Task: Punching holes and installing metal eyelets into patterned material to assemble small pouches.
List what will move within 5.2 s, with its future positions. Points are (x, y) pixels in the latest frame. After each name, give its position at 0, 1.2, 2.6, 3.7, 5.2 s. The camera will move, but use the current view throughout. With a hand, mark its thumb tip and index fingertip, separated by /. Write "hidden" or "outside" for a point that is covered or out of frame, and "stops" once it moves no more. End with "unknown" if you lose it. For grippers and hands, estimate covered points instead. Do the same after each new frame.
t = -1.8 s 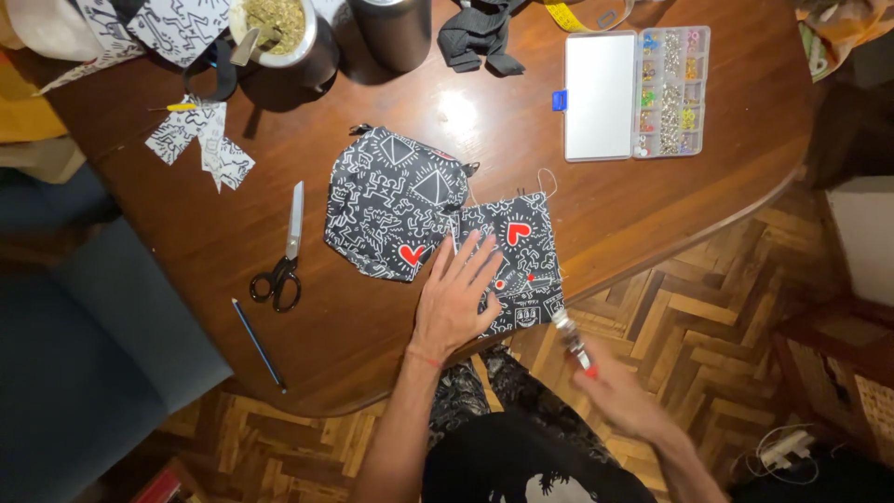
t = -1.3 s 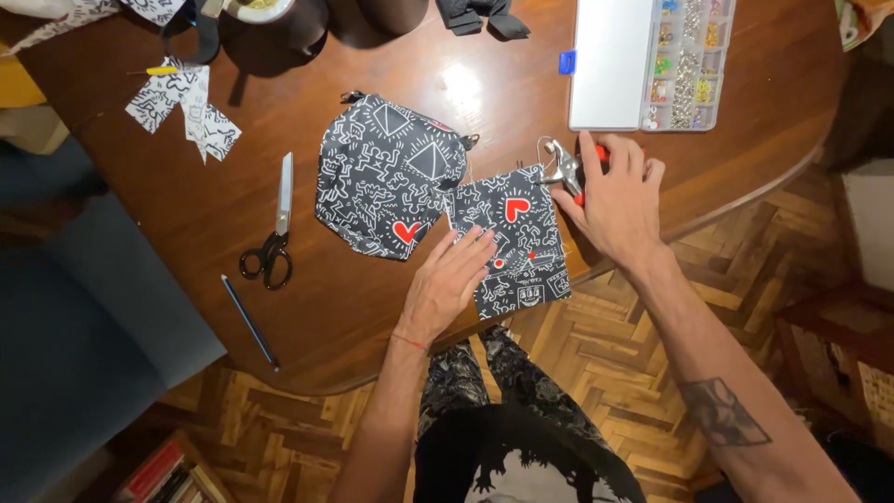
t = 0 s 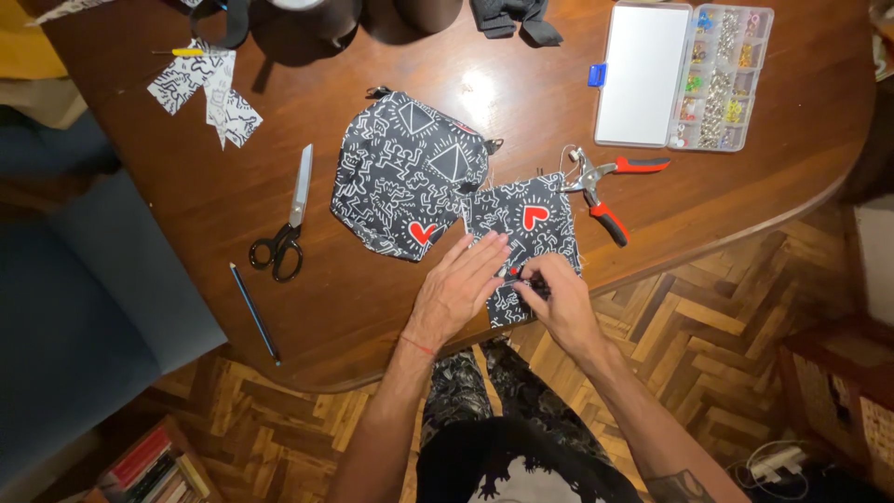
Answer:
rectangular patterned pouch with red heart: (522, 245) (518, 252) (580, 381) outside outside
left hand: (506, 279)/(514, 249) (503, 307)/(520, 287) (513, 347)/(504, 381) outside outside
right hand: (514, 284)/(523, 278) (563, 299)/(554, 266) (653, 346)/(635, 360) outside outside

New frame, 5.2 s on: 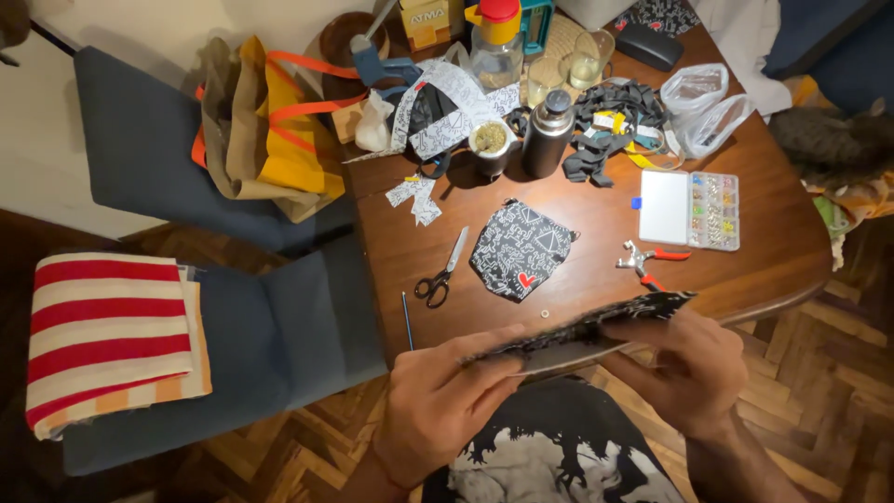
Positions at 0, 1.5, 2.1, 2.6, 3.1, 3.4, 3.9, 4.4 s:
red-handled snap pliers: (647, 263) (647, 263) (647, 263) (647, 263) (647, 263) (648, 268) (641, 301) (627, 292)
rectangular patterned pouch with red heart: (580, 340) (519, 316) (512, 332) (490, 343) stops
small white ring-shaped plier die: (543, 313) hidden hidden (554, 320) (640, 287) (645, 280) (670, 319) (650, 304)
left hand: (522, 370)/(515, 363) (491, 312)/(466, 283) (506, 354)/(502, 325) (501, 372)/(497, 339) (402, 316)/(397, 311) (510, 300)/(511, 298) (657, 316)/(640, 298) (616, 306)/(636, 282)
right hand: (593, 349)/(613, 332) (546, 291)/(547, 284) (576, 319)/(579, 297) (551, 324)/(553, 317) (640, 293)/(644, 288) (640, 287)/(644, 281) (655, 325)/(663, 319) (643, 311)/(650, 306)

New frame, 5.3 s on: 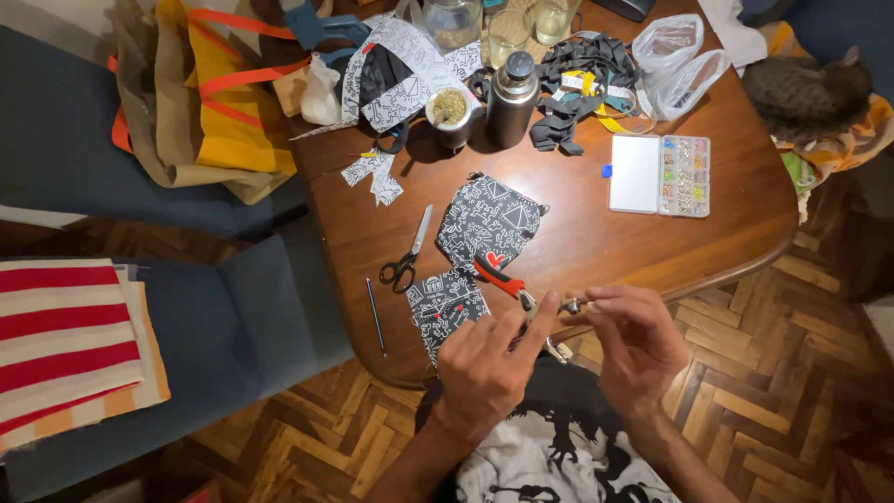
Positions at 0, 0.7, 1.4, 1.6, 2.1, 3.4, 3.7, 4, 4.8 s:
red-handled snap pliers: (531, 305) (507, 315) (567, 306) (611, 291) (639, 284) (628, 313) (594, 327) (558, 341) (572, 333)
small white ring-shaped plier die: (573, 306) (559, 317) (584, 309) (621, 288) (629, 267) (616, 289) (585, 301) (553, 315) (565, 310)
left hand: (530, 312)/(556, 295) (519, 327)/(541, 301) (565, 312)/(583, 293) (586, 310)/(611, 282) (626, 301)/(619, 268) (618, 324)/(604, 293) (589, 335)/(573, 305) (556, 350)/(544, 318) (565, 347)/(553, 313)
right hand: (592, 311)/(599, 305) (553, 334)/(557, 302) (585, 313)/(589, 302) (643, 292)/(623, 264) (702, 187)/(694, 179) (675, 188)/(678, 187) (683, 185)/(681, 181) (675, 191)/(677, 181) (691, 171)/(687, 161)

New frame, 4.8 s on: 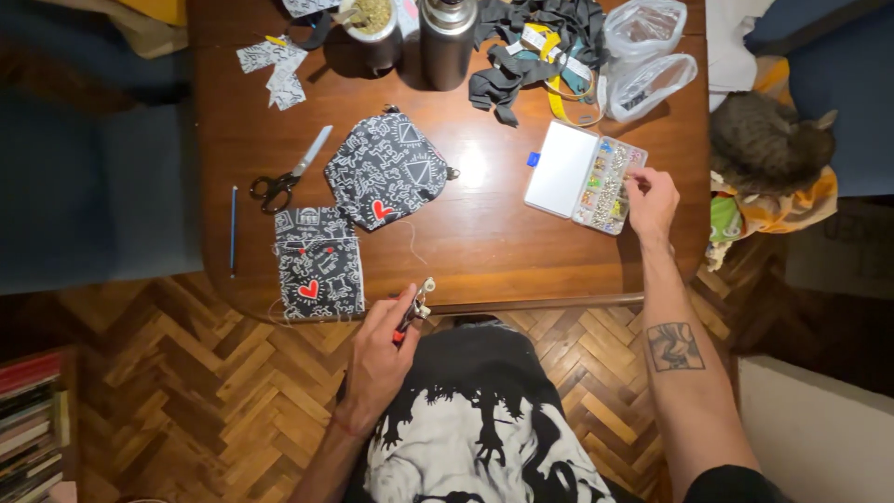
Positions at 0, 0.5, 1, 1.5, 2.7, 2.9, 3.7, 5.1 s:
red-handled snap pliers: (412, 312) (428, 313) (432, 308) (431, 305) (466, 292) (470, 295) (486, 311) (535, 334)
small white ring-shaped plier die: (429, 285) (445, 285) (448, 282) (448, 278) (518, 324) (528, 331) (543, 352) (579, 369)
left hand: (415, 323)/(414, 284) (429, 326)/(430, 287) (433, 322)/(434, 284) (431, 316)/(433, 278) (464, 335)/(483, 318) (473, 332)/(491, 326) (490, 344)/(506, 339) (525, 384)/(546, 372)
right hand: (629, 181)/(629, 169) (618, 161)/(617, 153) (615, 161)/(618, 157) (622, 158)/(621, 155) (525, 361)/(557, 341) (527, 372)/(573, 358) (526, 390)/(554, 368) (538, 390)/(500, 366)

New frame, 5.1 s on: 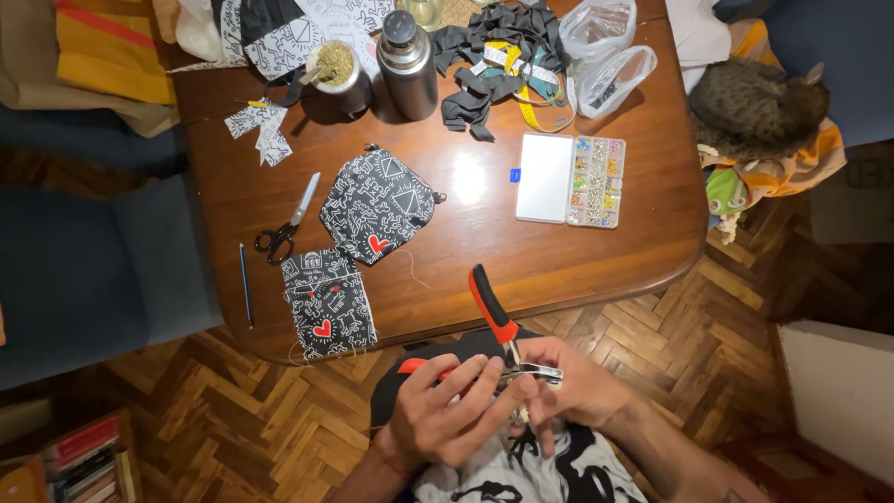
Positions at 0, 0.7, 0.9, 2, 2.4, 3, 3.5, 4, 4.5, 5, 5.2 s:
red-handled snap pliers: (508, 349) (496, 338) (494, 335) (479, 323) (471, 328) (395, 275) (350, 288) (367, 311) (451, 312) (474, 318) (485, 314)
small white ring-shaped plier die: (553, 377) (534, 369) (533, 368) (516, 344) (504, 344) (409, 254) (351, 263) (369, 291) (455, 295) (477, 300) (489, 296)
left hand: (503, 400)/(523, 385) (487, 371)/(502, 356) (478, 370)/(499, 355) (471, 356)/(484, 336) (459, 353)/(474, 335) (407, 284)/(397, 259) (372, 295)/(339, 273) (377, 322)/(355, 299) (460, 324)/(442, 300) (485, 328)/(465, 306) (495, 325)/(478, 301)
right hand: (530, 399)/(498, 378) (512, 425)/(518, 403) (513, 414)/(515, 400) (500, 394)/(501, 385) (496, 393)/(486, 387) (548, 264)/(549, 265) (449, 302)/(453, 282) (462, 294)/(461, 290) (603, 181)/(605, 170) (598, 167)/(593, 172) (573, 203)/(573, 199)

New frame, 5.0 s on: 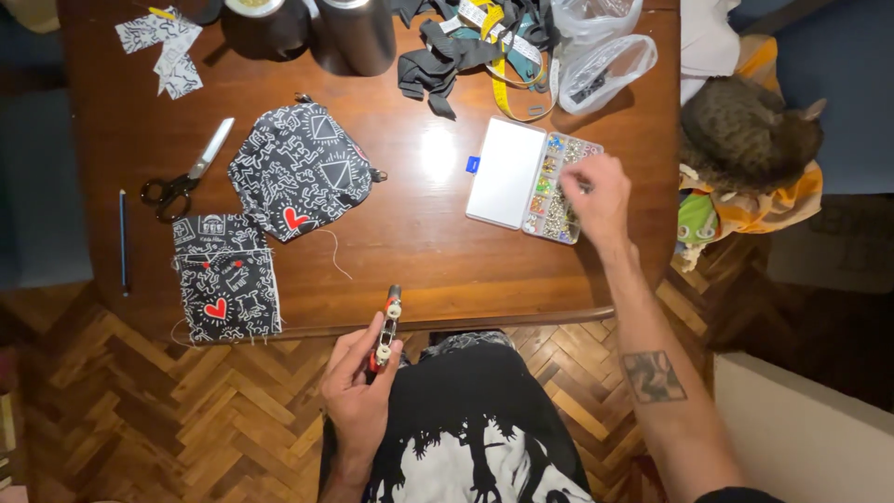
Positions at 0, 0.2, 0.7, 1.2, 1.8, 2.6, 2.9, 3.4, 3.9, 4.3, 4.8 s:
red-handled snap pliers: (387, 333) (401, 330) (398, 333) (396, 331) (397, 329) (385, 335) (380, 336) (379, 340) (365, 345) stops
small white ring-shaped plier die: (394, 312) (409, 308) (406, 312) (403, 310) (404, 308) (391, 314) (388, 313) (390, 315) (374, 321) stops
left hand: (397, 346)/(377, 316) (410, 344)/(394, 313) (408, 348)/(389, 316) (406, 346)/(388, 315) (406, 343)/(388, 312) (394, 349)/(374, 319) (393, 349)/(373, 320) (393, 353)/(373, 321) (378, 358)/(356, 327) stops
right hand: (567, 173)/(561, 179) (534, 208)/(535, 204) (533, 208)/(537, 209) (529, 209)/(534, 210) (455, 265)/(461, 271) (540, 218)/(546, 218) (545, 219)/(551, 219) (541, 219)/(555, 217) (546, 222)/(561, 217) (544, 227)/(557, 224) (548, 221)/(555, 212)

